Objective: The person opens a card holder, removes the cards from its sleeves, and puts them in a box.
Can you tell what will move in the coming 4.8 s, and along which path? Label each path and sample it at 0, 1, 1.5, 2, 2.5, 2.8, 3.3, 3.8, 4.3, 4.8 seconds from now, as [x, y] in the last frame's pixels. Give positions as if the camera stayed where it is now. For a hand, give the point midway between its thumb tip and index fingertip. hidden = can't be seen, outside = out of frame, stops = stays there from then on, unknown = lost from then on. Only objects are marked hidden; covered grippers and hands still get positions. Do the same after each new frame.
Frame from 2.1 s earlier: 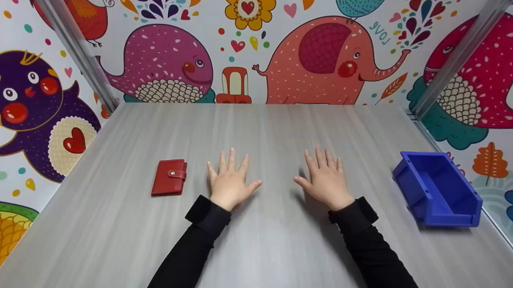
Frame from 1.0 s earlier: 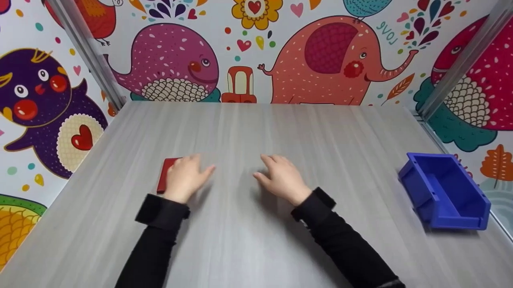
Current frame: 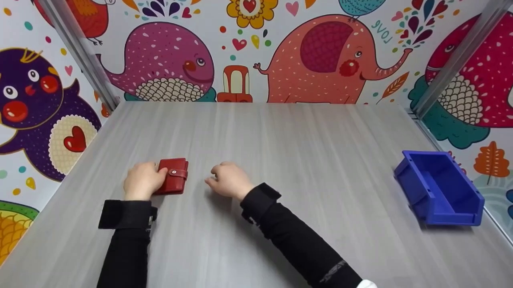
red leather card holder: [172, 176] [171, 176] [173, 176] [174, 176] [176, 176] [179, 175] [191, 172] [211, 167] [237, 166] [255, 165]
left hand: [160, 174] [161, 182] [162, 181] [164, 182] [165, 179] [168, 177] [181, 174] [200, 171] [226, 170] [245, 167]
right hand: [209, 180] [196, 191] [192, 192] [193, 193] [192, 190] [194, 186] [207, 170] [225, 165] [248, 165] [266, 164]

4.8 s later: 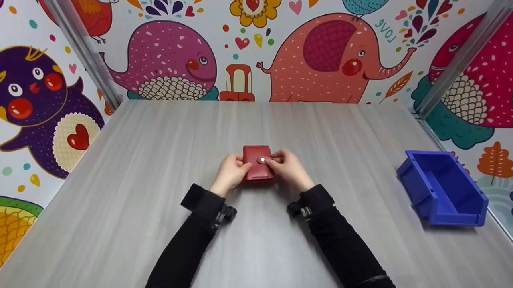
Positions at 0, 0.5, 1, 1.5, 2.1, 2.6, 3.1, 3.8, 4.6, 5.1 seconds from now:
red leather card holder: [257, 163] [272, 162] [277, 167] [279, 170] stops
left hand: [247, 166] [261, 164] [267, 170] [269, 174] [269, 178] stops
right hand: [268, 163] [283, 162] [287, 167] [287, 171] [287, 175] [289, 175] [289, 176] [288, 177] [286, 172] [283, 174]

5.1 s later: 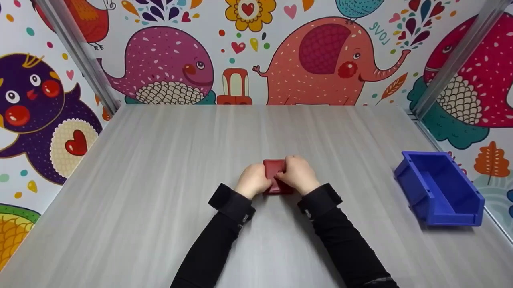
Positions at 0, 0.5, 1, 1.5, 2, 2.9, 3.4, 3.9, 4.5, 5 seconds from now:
left hand: [267, 184] [267, 184] [267, 184] [267, 184] [267, 184] [267, 184] [267, 184] [267, 183] [282, 183] [290, 188]
right hand: [280, 177] [282, 175] [284, 175] [286, 174] [288, 172] [301, 170] [307, 175] [307, 179] stops

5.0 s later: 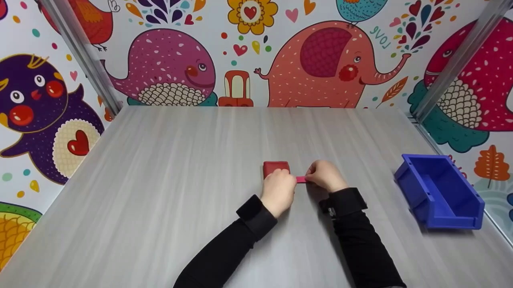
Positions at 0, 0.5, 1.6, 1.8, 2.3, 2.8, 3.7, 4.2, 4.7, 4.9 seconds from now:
red leather card holder: [277, 176] [277, 176] [275, 173] [274, 173] [277, 179] [274, 179] [268, 178] stops
left hand: [290, 189] [292, 186] [289, 183] [287, 181] [270, 178] [259, 179] [242, 181] [237, 185] [236, 189] [235, 190]

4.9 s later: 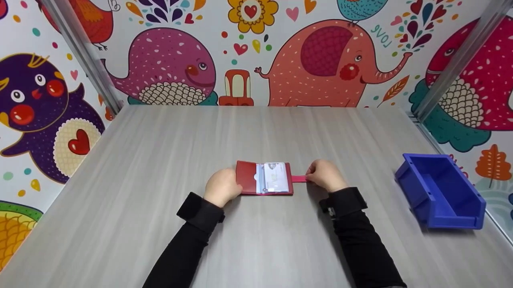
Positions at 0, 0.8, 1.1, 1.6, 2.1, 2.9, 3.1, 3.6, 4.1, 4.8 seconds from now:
left hand: [235, 190] [235, 191] [234, 191] [234, 191] [234, 192] [235, 191] [234, 192] [235, 190] [238, 182] [258, 168]
right hand: [309, 181] [309, 181] [308, 180] [299, 170] [285, 177] [282, 184] stops

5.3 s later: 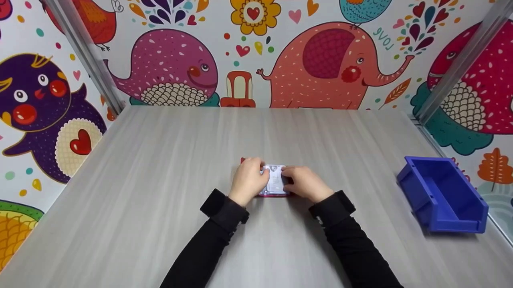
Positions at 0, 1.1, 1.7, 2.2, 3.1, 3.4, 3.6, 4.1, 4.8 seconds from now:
left hand: [265, 171] [261, 182] stops

